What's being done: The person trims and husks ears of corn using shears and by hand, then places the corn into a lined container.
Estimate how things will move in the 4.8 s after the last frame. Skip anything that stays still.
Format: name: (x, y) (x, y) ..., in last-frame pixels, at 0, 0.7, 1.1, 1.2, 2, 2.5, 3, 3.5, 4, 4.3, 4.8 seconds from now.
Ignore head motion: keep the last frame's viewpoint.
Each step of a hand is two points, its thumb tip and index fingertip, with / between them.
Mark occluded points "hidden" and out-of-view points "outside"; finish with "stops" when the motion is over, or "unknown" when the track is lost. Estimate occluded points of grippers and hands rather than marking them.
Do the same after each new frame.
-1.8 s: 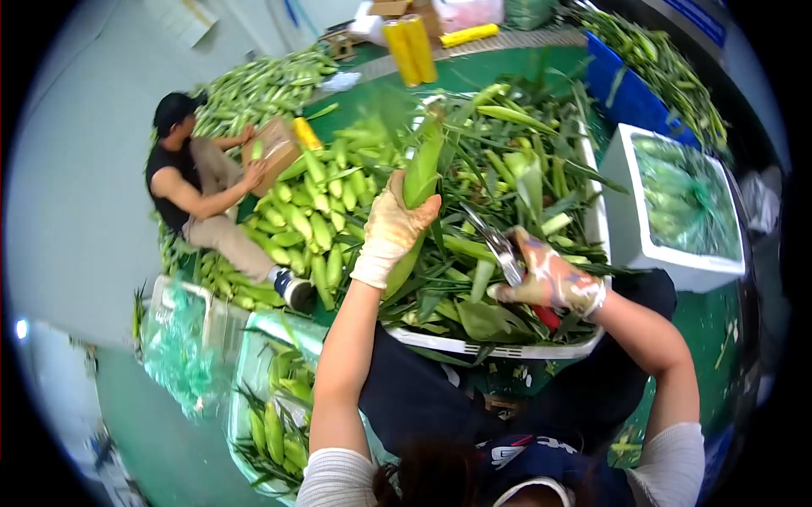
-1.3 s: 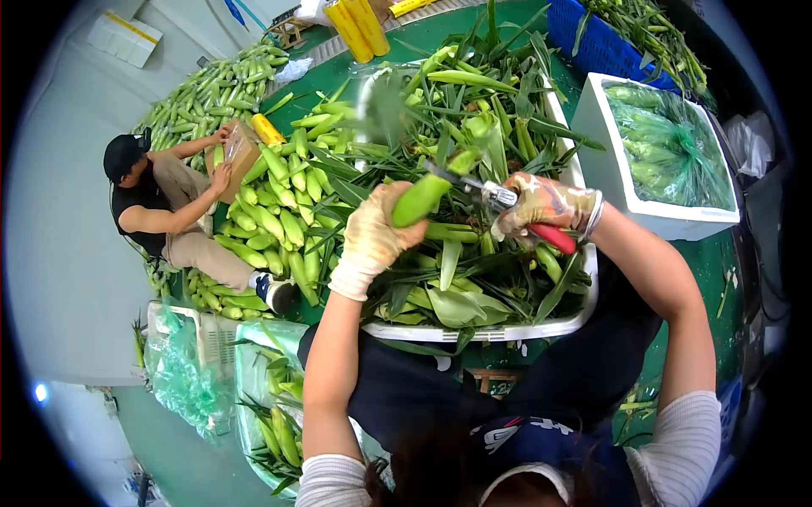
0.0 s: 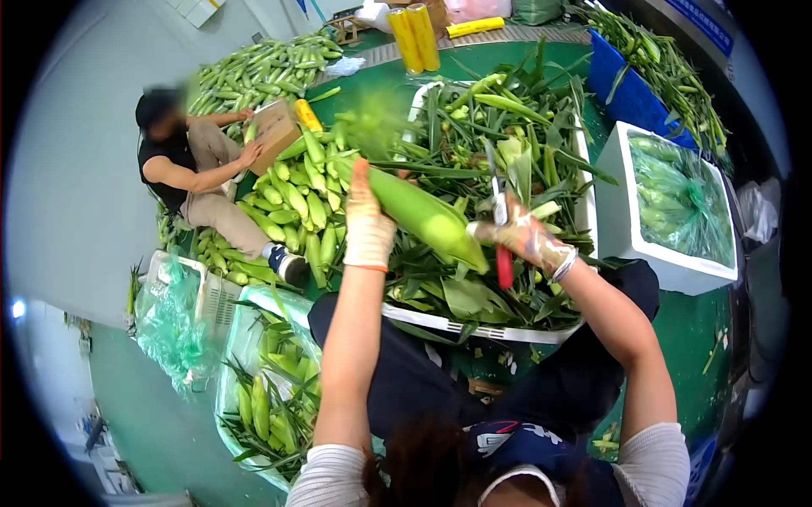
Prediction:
red-handled shears: (500, 215) (453, 258) (439, 235) (446, 203) (563, 199) (524, 215) (470, 237) (401, 263) (523, 240) (525, 225) (527, 243)
ear of corn: (416, 213) (392, 223) (408, 232) (420, 240) (301, 186) hidden hidden hidden hidden hidden hidden
ear of corn: (260, 408) (260, 408) (260, 408) (260, 408) (260, 408) (260, 408) (255, 391) (323, 233) (386, 198) (467, 178) (393, 217)
left hand: (360, 159)/(379, 158) (330, 166)/(376, 174) (364, 176)/(391, 176) (392, 178)/(408, 184) (271, 195)/(276, 191) (215, 293)/(217, 291) (264, 413)/(247, 408) (315, 269)/(291, 231) (347, 211)/(354, 175) (436, 178)/(446, 134) (394, 164)/(379, 168)
right hand: (473, 231)/(487, 206) (440, 288)/(464, 251) (418, 253)/(438, 232) (423, 222)/(438, 221) (542, 205)/(558, 166) (566, 214)/(579, 216) (575, 262)/(582, 214) (384, 287)/(406, 234) (504, 258)/(519, 242) (494, 244)/(513, 212) (519, 259)/(541, 221)

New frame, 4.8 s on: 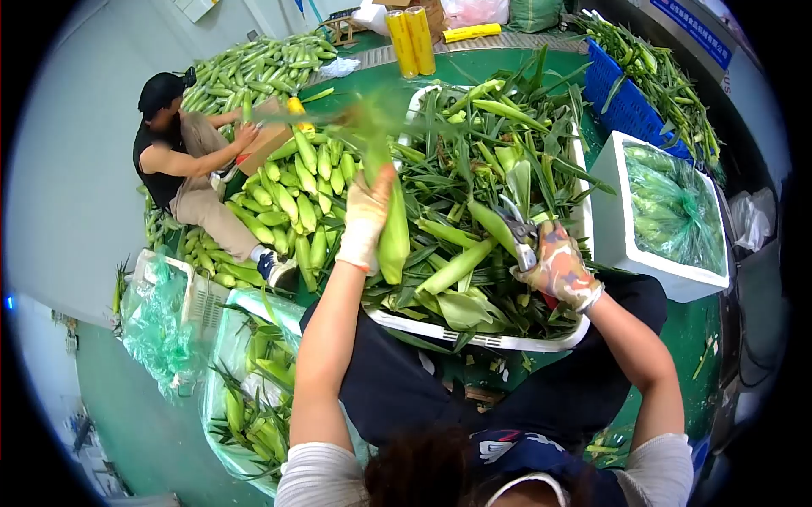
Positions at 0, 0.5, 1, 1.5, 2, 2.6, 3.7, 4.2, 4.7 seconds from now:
red-handled shears: (525, 251) (505, 237) (491, 249) (511, 254) (516, 279) (522, 301) (454, 335) (487, 259) (529, 277)
ear of corn: (390, 222) (433, 232) (409, 249) (292, 183) hidden hidden hidden hidden hidden
ear of corn: (296, 383) (296, 383) (296, 383) (296, 383) (296, 383) (287, 378) (252, 227) (415, 204) (377, 208)
left hand: (393, 167)/(376, 170) (452, 240)/(428, 218) (388, 236)/(441, 248) (270, 179)/(276, 173) (232, 285)/(233, 291) (294, 389)/(282, 376) (191, 204)/(200, 189) (372, 185)/(374, 187) (339, 150)/(344, 162)
right hand: (517, 268)/(539, 230) (483, 256)/(483, 234) (472, 283)/(458, 262) (498, 250)/(495, 255) (501, 258)/(504, 276) (505, 321)/(505, 285) (438, 357)/(446, 304) (462, 264)/(503, 237) (503, 283)/(513, 284)

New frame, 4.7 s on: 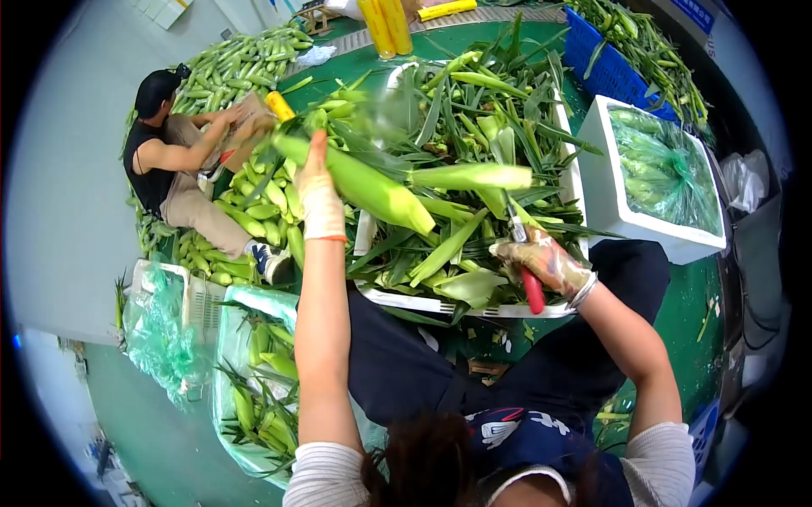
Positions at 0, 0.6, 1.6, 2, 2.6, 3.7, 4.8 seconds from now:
red-handled shears: (520, 241) (517, 254) (505, 221) (510, 224) (505, 192) (421, 227) (503, 214)
ear of corn: (362, 185) (398, 198) (393, 208) (288, 173) hidden hidden hidden
ear of corn: (300, 371) (300, 371) (300, 371) (300, 371) (300, 371) (318, 200) (432, 184)
left hand: (319, 132)/(326, 144) (408, 167)/(406, 158) (410, 225)/(419, 209) (259, 172)/(264, 171) (224, 281)/(229, 293) (322, 238)/(321, 180) (365, 124)/(384, 135)
right hand: (494, 248)/(505, 250) (500, 272)/(507, 270) (498, 257)/(488, 237) (497, 245)/(494, 228) (505, 214)/(508, 188) (412, 264)/(416, 197) (483, 228)/(506, 199)

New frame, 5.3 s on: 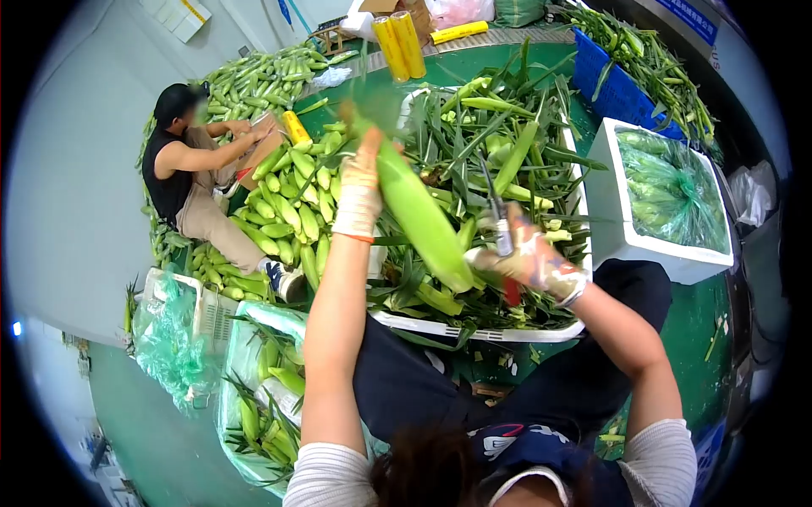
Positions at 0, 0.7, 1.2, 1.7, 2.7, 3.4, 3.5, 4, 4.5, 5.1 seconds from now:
red-handled shears: (502, 234) (507, 241) (517, 300) (533, 256) (496, 285) (444, 268) (456, 254) (514, 236) (527, 246) (513, 224)
ear of corn: (419, 215) (448, 233) (430, 277) (305, 215) hidden hidden hidden hidden hidden hidden
ear of corn: hidden hidden hidden hidden (286, 375) (364, 221) (390, 223) (455, 225) (403, 202) (433, 211)
left hand: (377, 129)/(390, 143) (453, 255)/(440, 225) (390, 271)/(454, 274) (273, 205)/(286, 201) (301, 378)/(292, 387) (363, 238)/(352, 203) (379, 237)/(378, 209) (430, 218)/(467, 196) (423, 194)/(400, 181) (437, 246)/(425, 209)
right hand: (474, 257)/(496, 224) (492, 269)/(497, 236) (505, 341)/(483, 307) (523, 246)/(514, 262) (485, 279)/(490, 295) (424, 280)/(453, 235) (431, 273)/(455, 239) (484, 258)/(495, 238) (523, 258)/(540, 243) (506, 254)/(512, 246)

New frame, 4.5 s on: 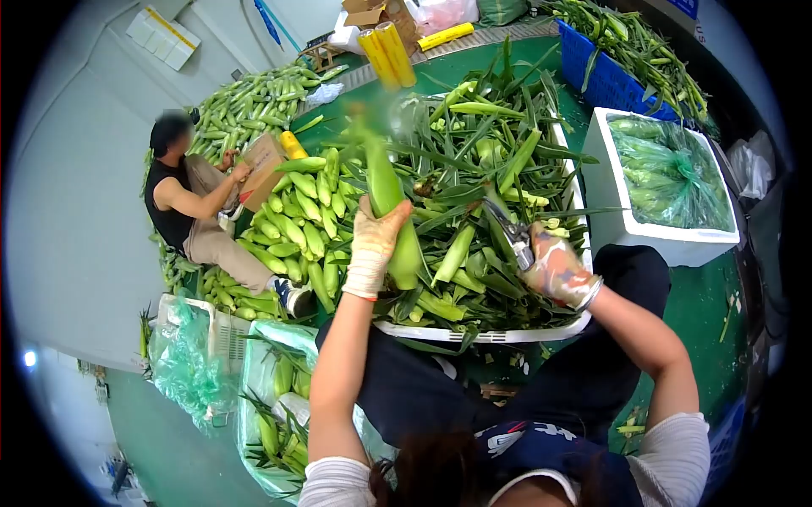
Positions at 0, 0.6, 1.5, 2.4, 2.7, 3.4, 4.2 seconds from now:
red-handled shears: (519, 247) (499, 228) (508, 234) hidden hidden hidden hidden
ear of corn: (393, 215) (423, 221) (284, 227) hidden hidden hidden hidden
white ice pack: (293, 409) (293, 409) (293, 409) (303, 416) (316, 415) (291, 422) (143, 358)
left hand: (410, 207)/(389, 195) (427, 256)/(413, 220) (281, 229)/(276, 218) (269, 411)/(269, 410) (272, 405)/(276, 405) (269, 448)/(278, 447) (122, 412)/(122, 409)
right hand: (515, 260)/(532, 243) (493, 258)/(500, 249) (492, 258)/(499, 246) (515, 245)/(522, 220) (526, 251)/(525, 215) (304, 422)/(292, 413) (160, 395)/(139, 362)

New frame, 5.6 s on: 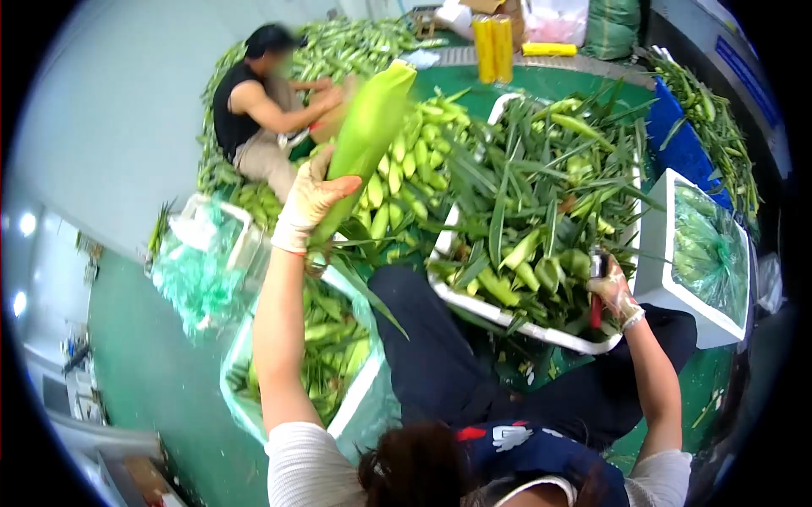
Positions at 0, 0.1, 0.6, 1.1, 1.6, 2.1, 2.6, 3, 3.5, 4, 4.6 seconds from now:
red-handled shears: (596, 279) (620, 252) (614, 220) (613, 238) (610, 230) (603, 246) (604, 246) (581, 251) (596, 272) (582, 291) (559, 317)
ear of corn: (364, 137) (407, 101) (558, 166) (544, 185) (581, 181) (496, 204) (522, 232) (519, 240) (344, 165) hidden hidden
ear of corn: hidden hidden hidden hidden hidden hidden hidden hidden hidden (310, 330) (283, 260)
left hand: (354, 185)/(348, 150) (391, 138)/(401, 115) (544, 209)/(538, 169) (518, 207)/(529, 177) (568, 177)/(549, 153) (524, 189)/(502, 176) (540, 244)/(540, 217) (519, 237)/(539, 240) (330, 162)/(335, 161) (288, 275)/(287, 270) (308, 244)/(293, 237)
right hand: (590, 284)/(596, 256) (605, 266)/(611, 229) (603, 235)/(613, 204) (601, 250)/(608, 244) (590, 238)/(605, 215) (599, 254)/(615, 235) (587, 262)/(588, 263) (572, 271)/(565, 269) (590, 264)/(582, 278) (574, 267)/(575, 283) (538, 329)/(551, 284)

